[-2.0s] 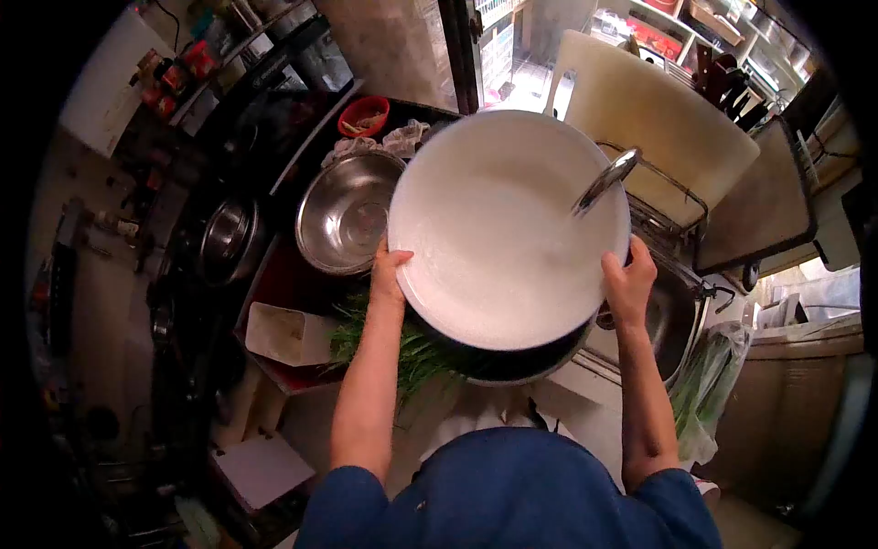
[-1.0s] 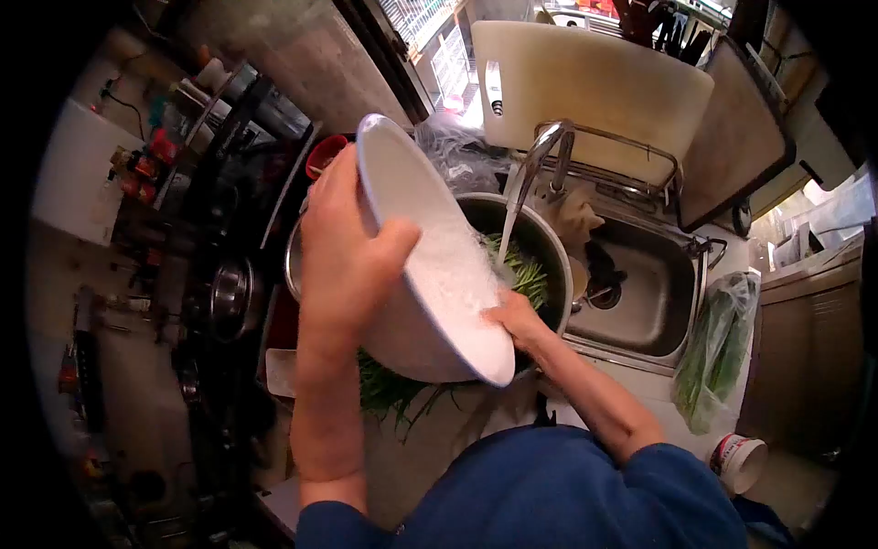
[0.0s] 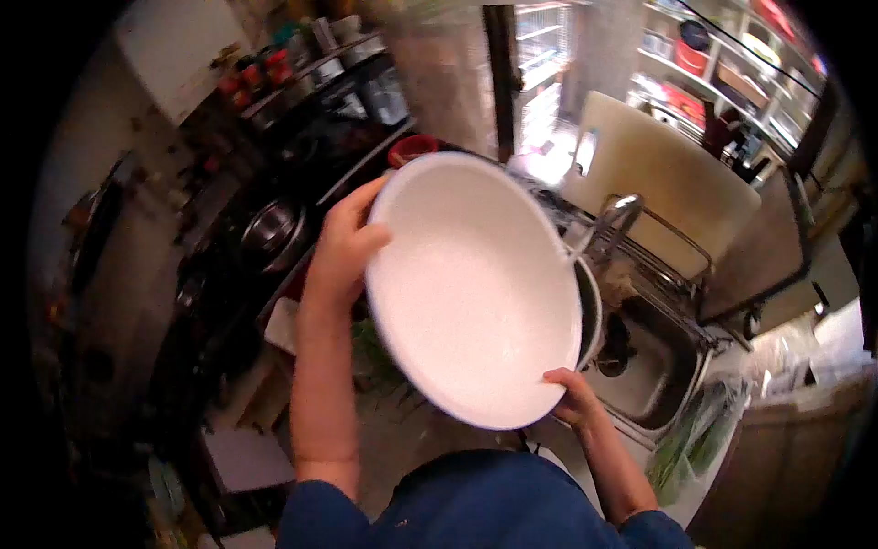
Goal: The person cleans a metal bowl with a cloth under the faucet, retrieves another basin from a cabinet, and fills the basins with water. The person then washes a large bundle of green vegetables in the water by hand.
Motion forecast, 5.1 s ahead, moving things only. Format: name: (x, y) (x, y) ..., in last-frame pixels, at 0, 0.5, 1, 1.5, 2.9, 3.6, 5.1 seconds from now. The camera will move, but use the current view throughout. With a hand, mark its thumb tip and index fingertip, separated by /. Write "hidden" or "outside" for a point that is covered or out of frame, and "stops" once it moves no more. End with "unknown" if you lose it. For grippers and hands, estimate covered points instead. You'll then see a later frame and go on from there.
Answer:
white enamel basin: (473, 290) (466, 289) (521, 284) (514, 258) (507, 255) (523, 259) (540, 260)
nested steel bowls: (273, 236) (273, 236) (273, 236) (269, 234) (238, 278) (246, 266) (246, 266)
left hand: (394, 236)/(405, 180) (393, 233)/(411, 208) (287, 258)/(295, 256) (270, 264)/(274, 267) (241, 301)/(250, 304) (257, 213)/(256, 203) (254, 225)/(251, 227)
right hand: (548, 377)/(533, 366) (523, 403)/(533, 383) (517, 388)/(545, 367) (503, 339)/(515, 340) (495, 331)/(502, 337) (505, 335)/(513, 343) (521, 347)/(531, 350)

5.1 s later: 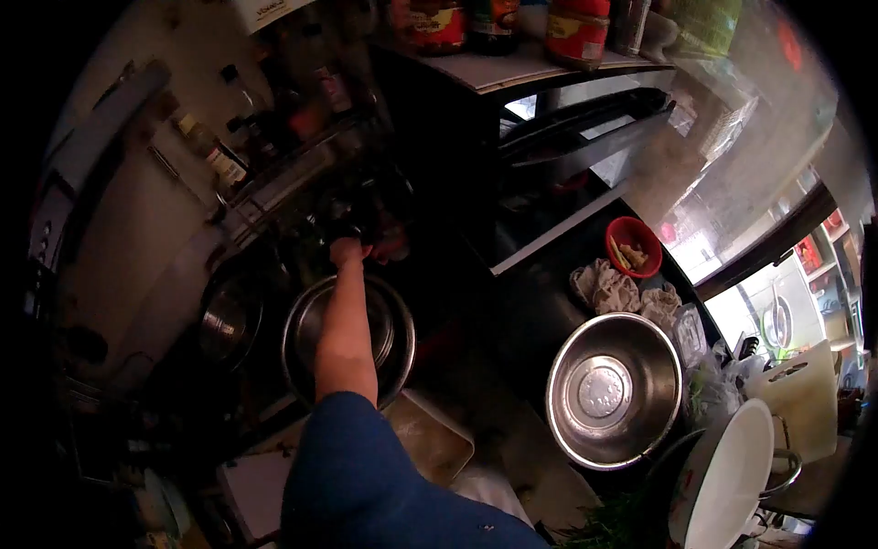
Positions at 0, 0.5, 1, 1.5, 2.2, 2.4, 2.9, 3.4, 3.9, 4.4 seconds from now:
white enamel basin: (726, 479) (721, 492) (707, 508) (697, 522) (705, 507) (707, 506) (707, 525) outside outside outside
small wooden spoon: (366, 251) (427, 228) (771, 452) (605, 301) hidden hidden hidden hidden hidden hidden
left hand: (359, 249)/(352, 249) (382, 235)/(384, 233) (771, 431)/(769, 430) (562, 312)/(561, 301) (396, 232)/(381, 237) (563, 295)/(556, 273) (694, 511)/(707, 488) outside/(698, 538) outside outside
right hand: outside/(687, 548) outside outside outside outside outside outside outside outside outside

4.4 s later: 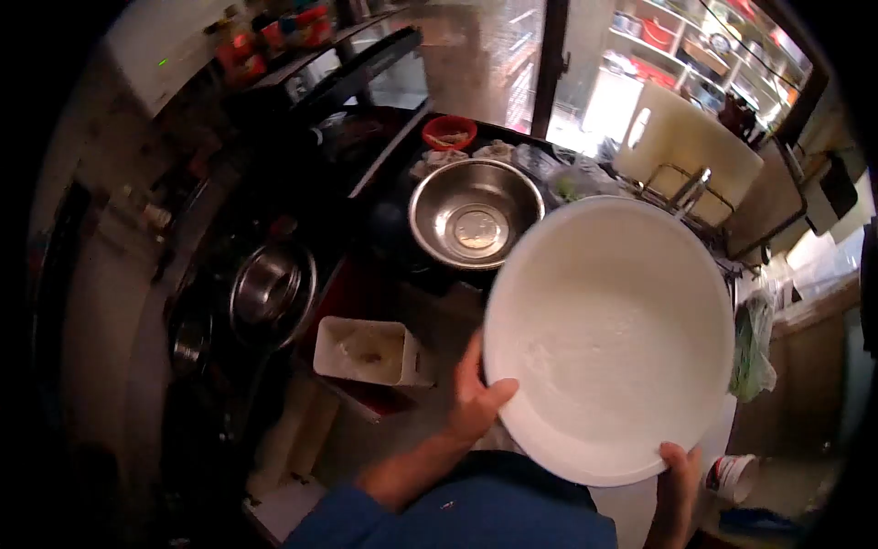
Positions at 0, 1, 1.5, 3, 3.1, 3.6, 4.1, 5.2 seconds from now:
white enamel basin: (609, 340) (334, 475) (224, 501) (187, 459) stops
bundle of green chives: (559, 333) (559, 333) (559, 333) (559, 333) (559, 333) (559, 333) (559, 333) (589, 310)
left hand: (516, 385)/(506, 324) outside/(306, 544) outside (208, 518)/(198, 503) (241, 491)/(226, 480) (556, 434)/(572, 410) (613, 221)/(602, 208) (613, 256)/(596, 223)
right hand: (671, 449)/(681, 417) (417, 465)/(420, 438) (257, 493)/(261, 475) (408, 500)/(417, 485) (477, 518)/(489, 505) (594, 511)/(599, 506) (681, 320)/(682, 312) (647, 277)/(663, 272)

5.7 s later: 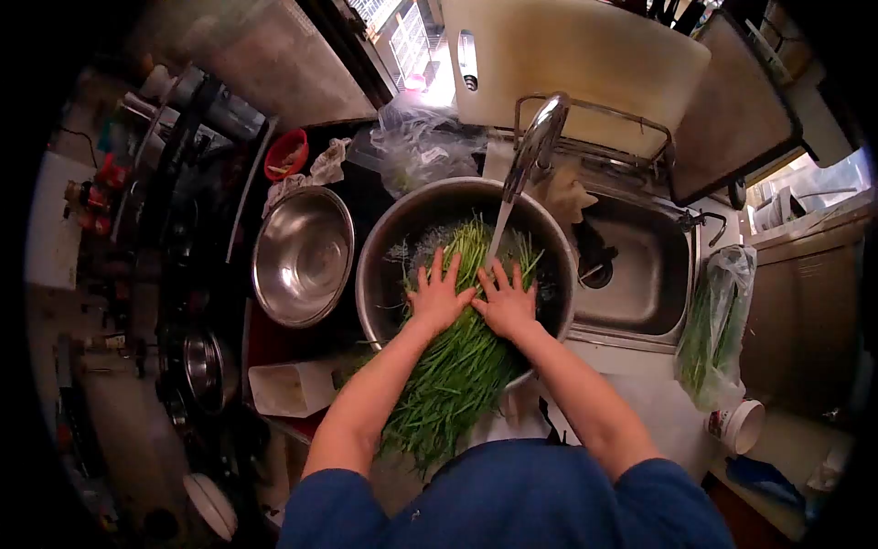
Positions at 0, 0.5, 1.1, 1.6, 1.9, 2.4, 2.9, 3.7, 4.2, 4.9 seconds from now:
left hand: (475, 294)/(457, 255) (425, 267)/(406, 257) (425, 261)/(410, 228) (481, 285)/(473, 247) (447, 279)/(443, 245) (436, 268)/(411, 236) (419, 272)/(416, 223) (456, 337)/(452, 283) (425, 293)/(398, 268) (424, 307)/(407, 263)
right hand: (474, 299)/(480, 268) (511, 272)/(537, 261) (512, 274)/(546, 246) (483, 283)/(491, 250) (502, 286)/(508, 256) (483, 269)/(527, 250) (496, 267)/(509, 232) (467, 323)/(475, 280) (504, 288)/(539, 265) (525, 294)/(530, 270)

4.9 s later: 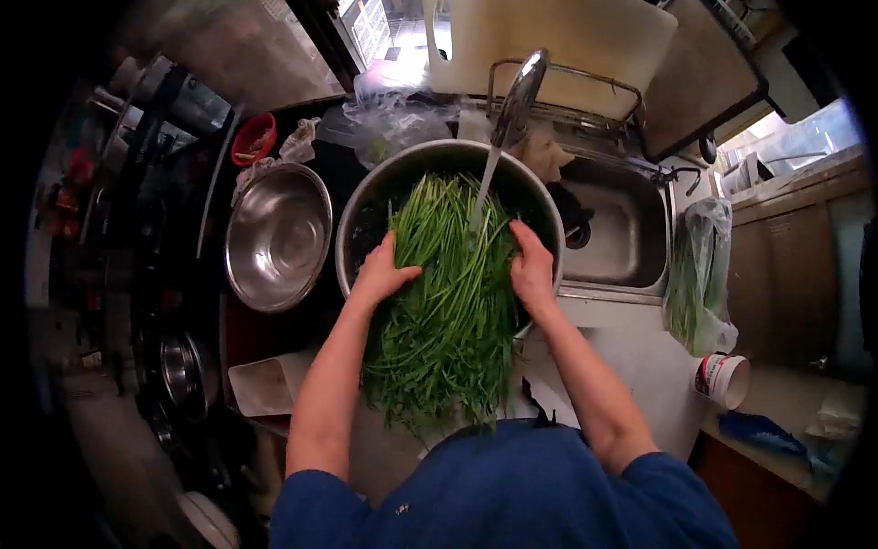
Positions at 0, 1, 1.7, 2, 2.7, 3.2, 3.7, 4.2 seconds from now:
left hand: (412, 271)/(390, 229) (495, 239)/(495, 226) (442, 249)/(410, 214) (406, 209)/(384, 212) (479, 178)/(455, 168) (474, 174)/(455, 165) (432, 178)/(423, 169) (456, 201)/(454, 201)
right hand: (516, 245)/(518, 222) (508, 235)/(513, 235) (455, 228)/(456, 229) (485, 214)/(498, 222) (491, 175)/(473, 181) (491, 183)/(477, 184) (512, 179)/(503, 187) (480, 176)/(465, 190)

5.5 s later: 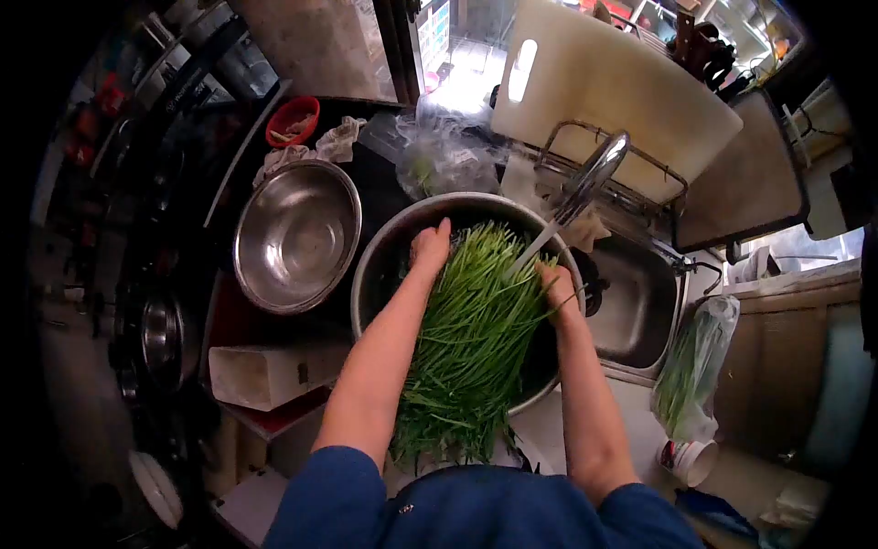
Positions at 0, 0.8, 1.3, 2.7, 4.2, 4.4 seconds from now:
left hand: (451, 220)/(439, 233) (519, 242)/(501, 232) (486, 221)/(480, 218) (474, 231)/(453, 230) (504, 229)/(493, 220) (463, 210)/(453, 230)
right hand: (534, 259)/(530, 271) (537, 248)/(519, 250) (543, 251)/(530, 249) (533, 257)/(536, 276) (534, 260)/(520, 255) (546, 263)/(545, 260)

